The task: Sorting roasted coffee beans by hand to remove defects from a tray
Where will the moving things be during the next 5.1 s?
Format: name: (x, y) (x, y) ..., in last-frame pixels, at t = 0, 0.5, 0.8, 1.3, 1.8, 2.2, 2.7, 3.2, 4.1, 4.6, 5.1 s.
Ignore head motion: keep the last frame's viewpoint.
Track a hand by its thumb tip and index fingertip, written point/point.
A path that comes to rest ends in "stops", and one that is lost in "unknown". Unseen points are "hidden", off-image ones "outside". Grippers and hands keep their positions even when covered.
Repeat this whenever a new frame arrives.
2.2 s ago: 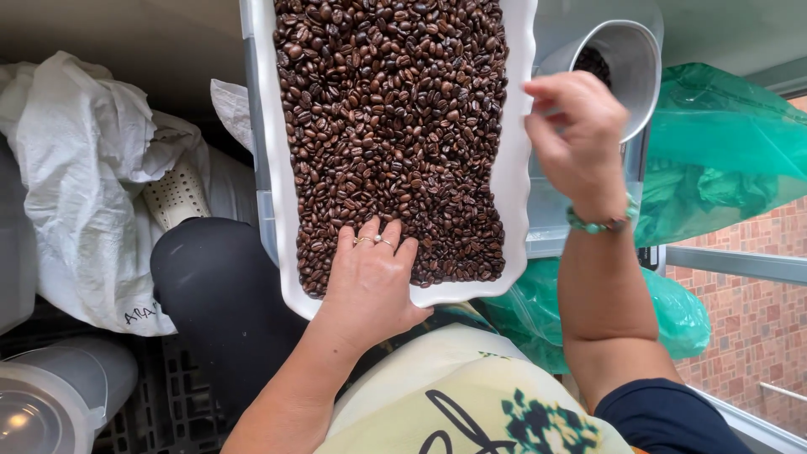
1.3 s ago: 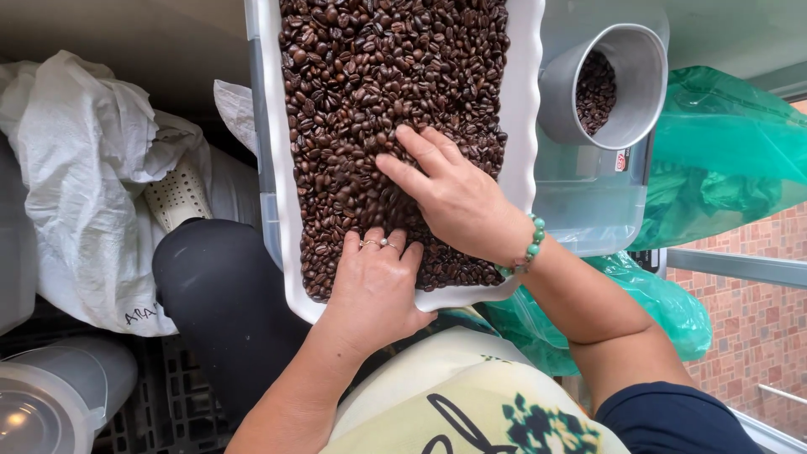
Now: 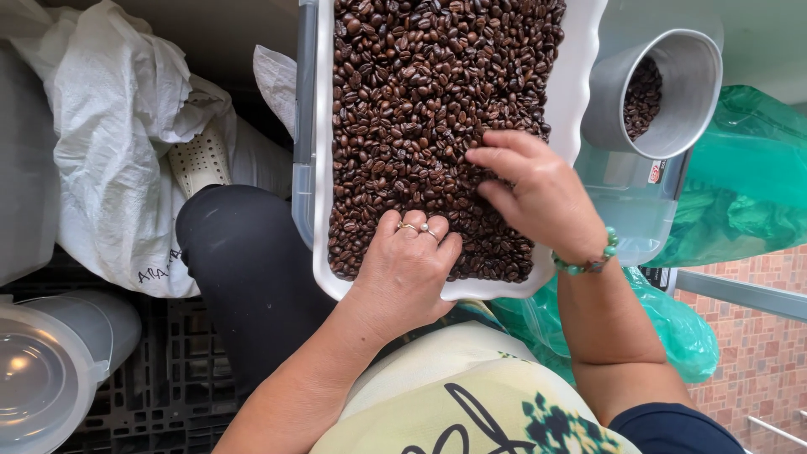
right hand: (488, 180)/(470, 158) (447, 102)/(438, 82) (447, 100)/(437, 90) (611, 71)/(599, 75) (620, 87)/(608, 88) (448, 106)/(437, 97) (456, 107)/(449, 111) (472, 113)/(461, 107) (448, 147)/(437, 108) (499, 134)/(481, 128) (492, 124)/(493, 120)

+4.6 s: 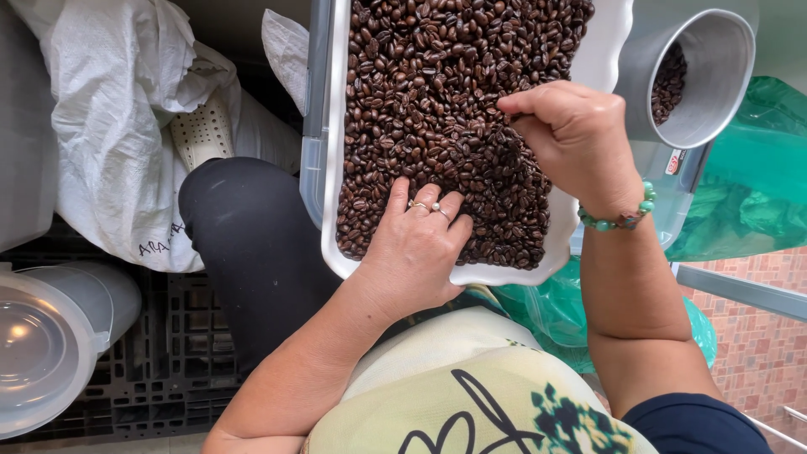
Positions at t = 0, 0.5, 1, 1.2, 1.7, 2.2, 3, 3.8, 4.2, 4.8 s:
left hand: (462, 284)/(459, 228) (464, 285)/(459, 227) (460, 283)/(458, 229) (459, 284)/(457, 230) (458, 284)/(456, 231) (455, 279)/(456, 229) (453, 236)/(461, 227) (440, 250)/(445, 249) (447, 243)/(449, 250) (446, 244)/(448, 249)
right hand: (522, 113)/(503, 105) (515, 101)/(516, 97) (503, 105)/(498, 102) (479, 117)/(472, 110) (478, 112)/(474, 116) (531, 101)/(526, 101) (518, 119)/(497, 115) (474, 116)/(465, 120) (422, 91)/(420, 84) (411, 90)/(416, 92)

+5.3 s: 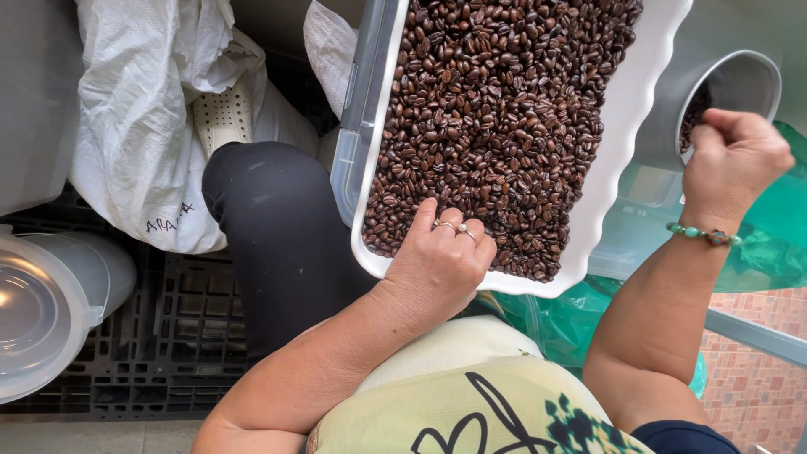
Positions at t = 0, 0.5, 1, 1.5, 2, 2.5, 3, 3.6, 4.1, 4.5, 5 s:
left hand: (474, 242)/(474, 252) (472, 240)/(472, 256) (471, 251)/(473, 256) (469, 242)/(469, 254) (474, 235)/(473, 254) (471, 234)/(470, 251) (418, 53)/(404, 16) (408, 8)/(385, 35) (409, 4)/(385, 31) (411, 1)/(373, 33) outside/(376, 31)
right hand: (705, 126)/(704, 111) (647, 142)/(645, 127) (484, 120)/(474, 112) (479, 35)/(479, 28) outside (499, 25)/outside (510, 76)/(508, 4) (397, 203)/(383, 157) (452, 49)/(452, 47) unknown

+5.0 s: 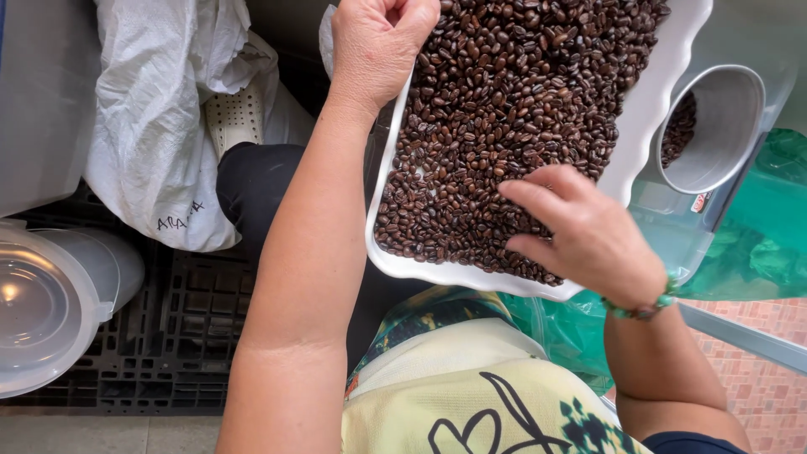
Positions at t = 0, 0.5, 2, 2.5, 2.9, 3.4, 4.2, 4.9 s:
right hand: (509, 240)/(505, 187) (520, 212)/(491, 178) (520, 145)/(520, 75) (513, 44)/(514, 14) (510, 35)/(509, 26) (624, 76)/(616, 101) (695, 113)/(683, 105) (646, 143)/(671, 109)

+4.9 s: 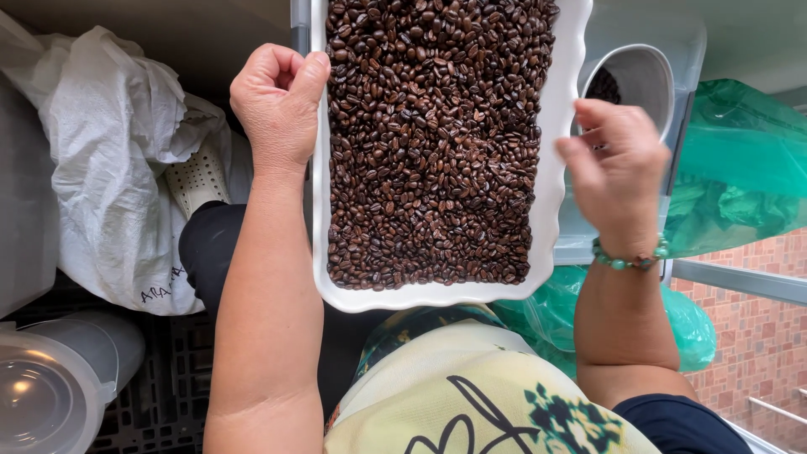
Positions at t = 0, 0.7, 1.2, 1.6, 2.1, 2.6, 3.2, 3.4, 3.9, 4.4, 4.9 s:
right hand: (564, 138)/(576, 105) (466, 120)/(463, 102) (475, 111)/(472, 117) (637, 111)/(635, 105) (521, 156)/(523, 136) (470, 207)/(424, 197) (481, 113)/(478, 97) (474, 110)/(472, 102) (603, 101)/(602, 100) (514, 135)/(515, 136) (464, 120)/(441, 117)

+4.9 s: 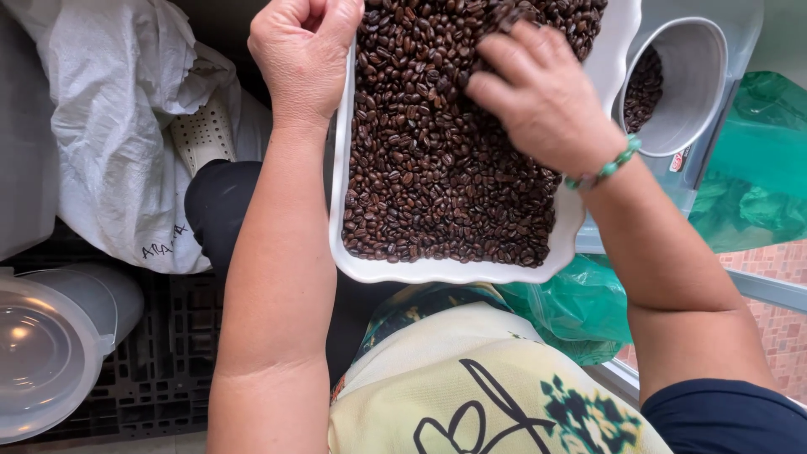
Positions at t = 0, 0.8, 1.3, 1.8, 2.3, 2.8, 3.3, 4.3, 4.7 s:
white scalloped tray of coffee beans: (469, 93) (472, 100) (471, 98) (468, 96) (468, 96) (469, 97) (472, 90) (442, 80) (455, 72)
left hand: outside/(327, 40) outside/(320, 43) outside/(306, 43) outside/(307, 40) outside/(311, 39) outside/(302, 39) outside/(336, 29) (324, 9)/(314, 42) outside/(326, 28)
right hand: (500, 85)/(476, 80) (427, 138)/(422, 128) (490, 104)/(495, 111) (647, 106)/(649, 87) (506, 226)/(490, 206) (503, 123)/(485, 109) (429, 217)/(401, 213) (459, 113)/(418, 95) (486, 29)/outside

